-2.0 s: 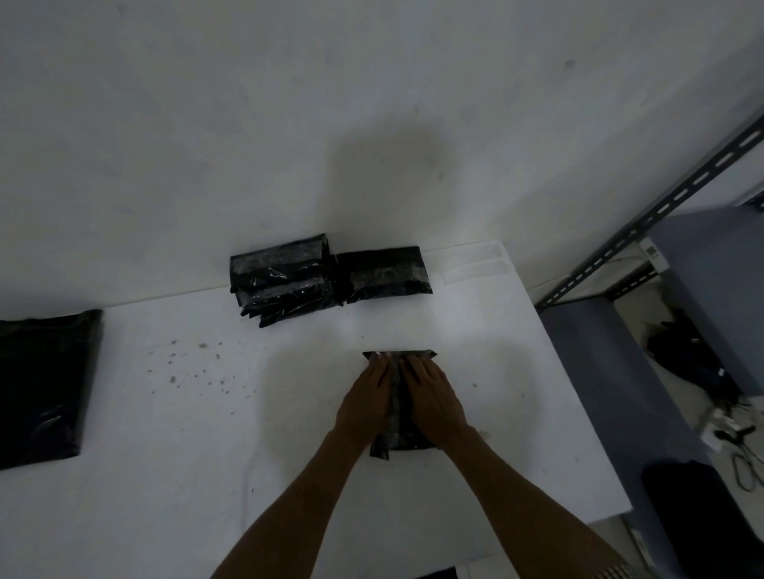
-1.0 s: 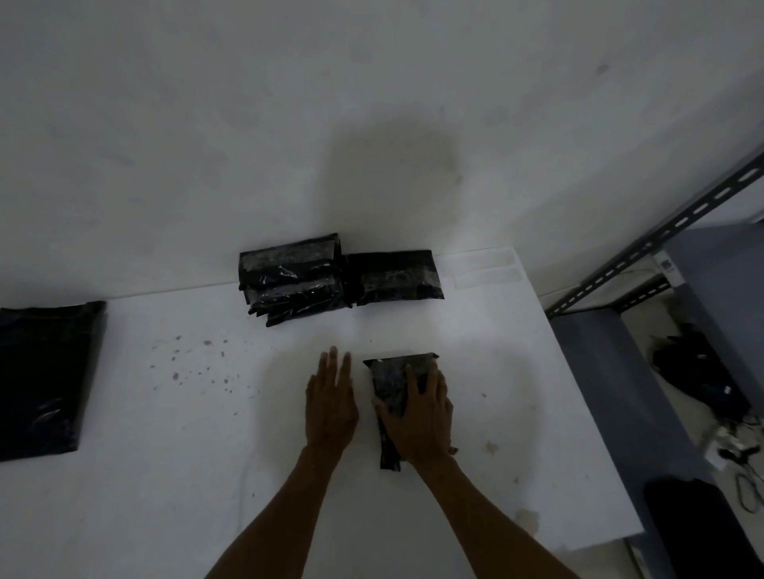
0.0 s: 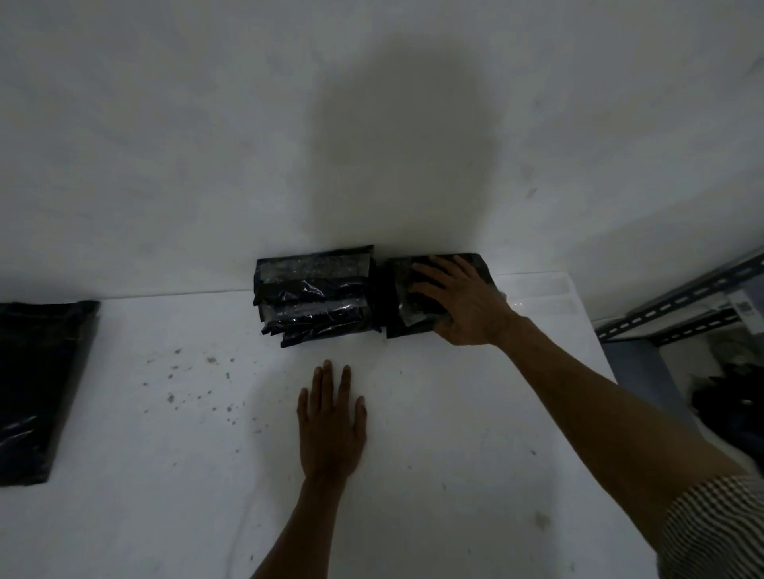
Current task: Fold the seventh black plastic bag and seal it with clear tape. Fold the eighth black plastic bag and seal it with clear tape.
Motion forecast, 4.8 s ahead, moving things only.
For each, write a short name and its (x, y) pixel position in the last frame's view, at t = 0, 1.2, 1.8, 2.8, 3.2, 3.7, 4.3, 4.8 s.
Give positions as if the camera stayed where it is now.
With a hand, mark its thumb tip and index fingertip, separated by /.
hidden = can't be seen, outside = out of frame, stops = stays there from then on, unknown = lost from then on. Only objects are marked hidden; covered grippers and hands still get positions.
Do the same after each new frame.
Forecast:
black plastic bag: (30, 392) (30, 392) (13, 381) (322, 453) (351, 462) (400, 457) stops
left hand: (357, 399)/(340, 368) (224, 417)/(209, 387) (58, 423)/outside (352, 469)/(334, 439) (332, 472)/(304, 438) (379, 468)/(368, 418) (375, 439)/(359, 388) (338, 385)/(345, 375)
right hand: (436, 323)/(414, 286) (274, 429)/(280, 392) (214, 447)/(232, 400) (409, 445)/(415, 424) (371, 508)/(370, 477) (416, 483)/(433, 440) (438, 423)/(454, 390) (455, 379)/(450, 376)

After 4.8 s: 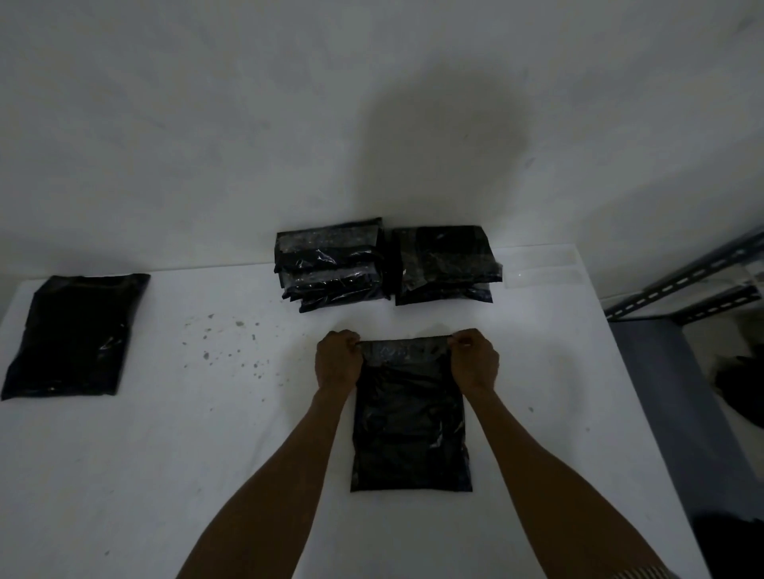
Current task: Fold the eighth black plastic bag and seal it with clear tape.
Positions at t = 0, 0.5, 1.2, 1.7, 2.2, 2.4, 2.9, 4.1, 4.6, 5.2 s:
left hand: (351, 346)/(358, 337) (364, 345)/(362, 337) (362, 345)/(358, 335) (359, 341)/(351, 324) (383, 413)/(359, 362) (389, 436)/(390, 429) (377, 427)/(352, 412) (376, 437)/(363, 424) (372, 442)/(364, 425) (361, 427)/(361, 414)
right hand: (458, 342)/(454, 339) (452, 337)/(453, 338) (445, 339)/(450, 340) (450, 336)/(463, 327) (434, 426)/(446, 406) (419, 445)/(423, 441) (445, 429)/(478, 414) (435, 431)/(455, 416) (421, 433)/(435, 419) (441, 428)/(442, 409)

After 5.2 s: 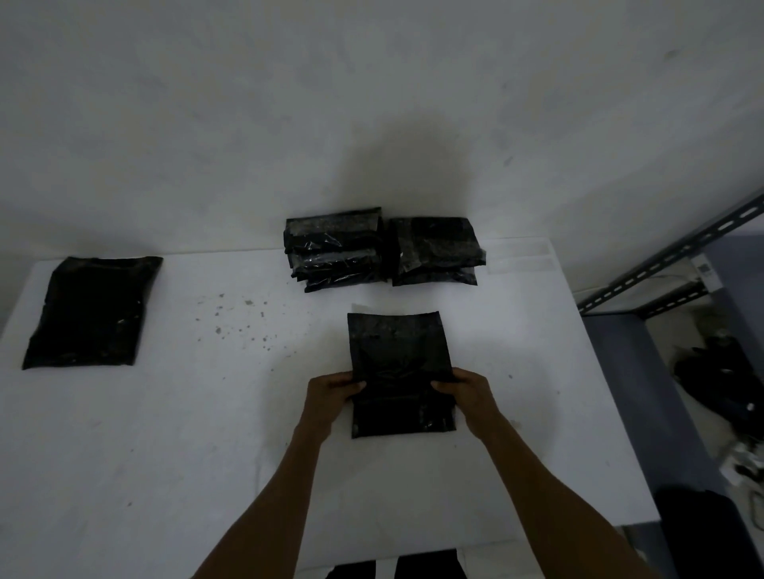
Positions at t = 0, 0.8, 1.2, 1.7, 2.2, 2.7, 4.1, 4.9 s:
black plastic bag: (401, 375) (405, 399) (405, 400) (407, 402) (399, 452) (403, 448) (401, 388) (401, 389)
left hand: (363, 389)/(363, 378) (362, 405)/(357, 413) (368, 405)/(362, 404) (360, 414)/(361, 405) (330, 426)/(356, 425) (370, 392)/(364, 402) (376, 371)/(365, 346) (355, 344)/(343, 339)
right hand: (433, 389)/(433, 374) (445, 415)/(447, 406) (445, 412)/(447, 401) (450, 435)/(450, 422) (476, 454)/(454, 445) (455, 399)/(463, 401) (417, 411)/(414, 373) (411, 406)/(400, 370)

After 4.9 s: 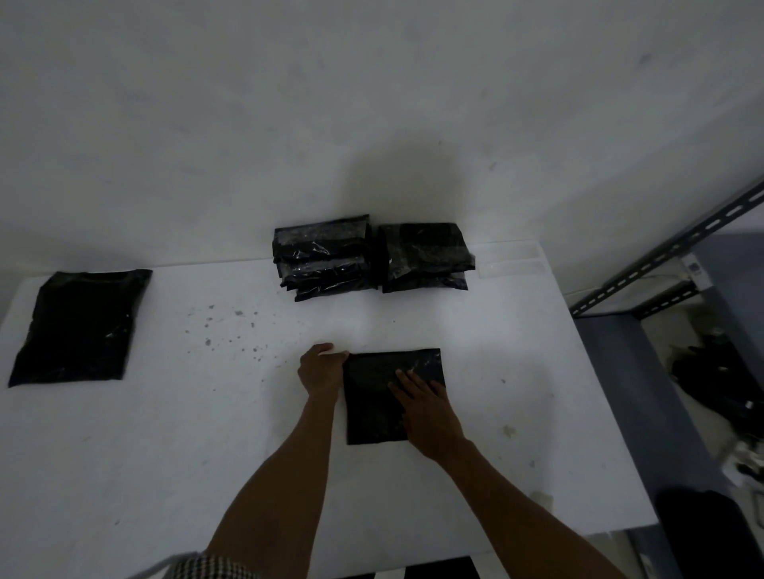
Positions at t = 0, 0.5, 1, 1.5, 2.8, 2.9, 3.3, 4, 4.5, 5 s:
black plastic bag: (393, 396) (397, 393) (397, 394) (394, 393) (400, 392) (400, 389) (396, 379) (402, 358) stops
left hand: (346, 352)/(334, 347) (383, 412)/(385, 387) (378, 416)/(385, 390) (374, 399)/(375, 371) (360, 388)/(347, 364) (362, 394)/(352, 368) (356, 383)/(357, 373) (376, 364)/(373, 342) (365, 363)/(355, 339) (361, 358)/(358, 336)
right hand: (403, 413)/(392, 377) (443, 347)/(451, 343) (442, 346)/(448, 336) (412, 396)/(408, 366) (424, 398)/(435, 367) (426, 399)/(433, 371) (434, 383)/(437, 376) (413, 385)/(411, 353) (441, 365)/(453, 351) (428, 372)/(430, 347)

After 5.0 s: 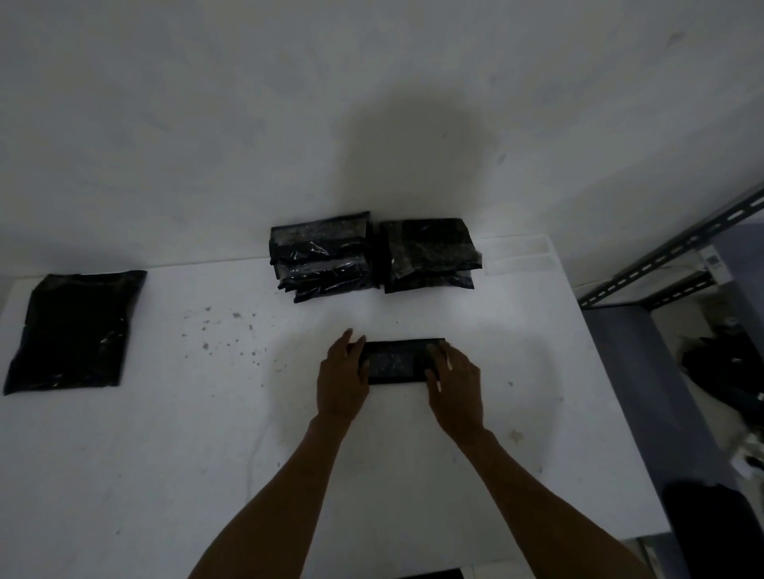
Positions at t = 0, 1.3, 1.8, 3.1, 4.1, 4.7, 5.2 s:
black plastic bag: (400, 361) (400, 360) (402, 348) (403, 348) (416, 325) stops
left hand: (364, 363)/(360, 340) (373, 382)/(370, 352) (378, 367)/(377, 351) (385, 373)/(388, 356) (405, 350)/(406, 337) (409, 347)/(408, 338) (409, 344)/(408, 334)
right hand: (432, 376)/(435, 350) (416, 388)/(408, 358) (424, 372)/(415, 349) (448, 355)/(460, 343) (518, 287)/(529, 280) (543, 249)/(548, 246) (551, 246)/(553, 248)

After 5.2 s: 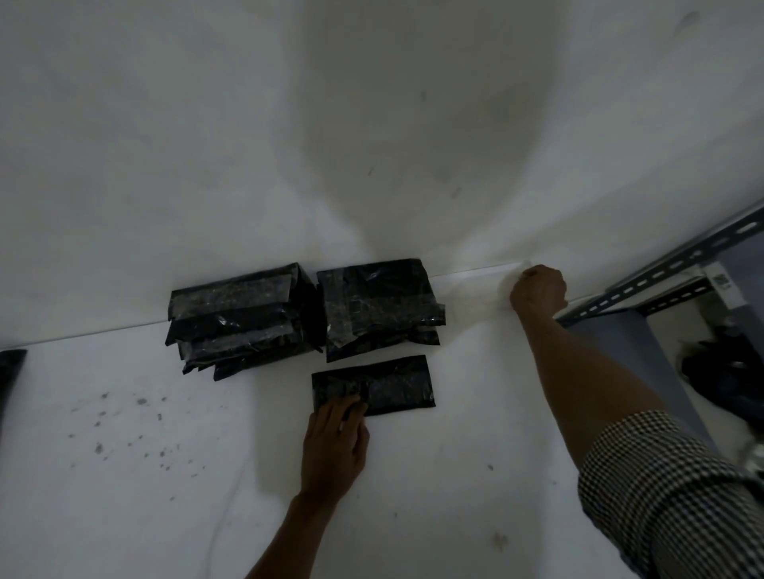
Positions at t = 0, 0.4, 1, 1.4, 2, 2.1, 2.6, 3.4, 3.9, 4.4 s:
clear tape strip: (482, 284) (483, 283) (486, 286) (476, 299) (464, 334) (456, 359) (391, 421) (366, 420) stops
left hand: (361, 425)/(361, 408) (361, 424)/(361, 407) (357, 434)/(360, 404) (351, 451)/(358, 418) (341, 443)/(356, 420) (343, 438)/(355, 418) (342, 419)/(341, 404) (314, 425)/(312, 420) (312, 421)/(314, 415) (331, 419)/(329, 405)
right hand: (532, 280)/(535, 279) (537, 280)/(532, 271) (531, 288)/(526, 285) (515, 282)/(523, 277) (544, 308)/(540, 303) (536, 337)/(534, 330) (470, 405)/(471, 392) (436, 409)/(435, 402) (433, 400)/(433, 392) (418, 400)/(418, 382)

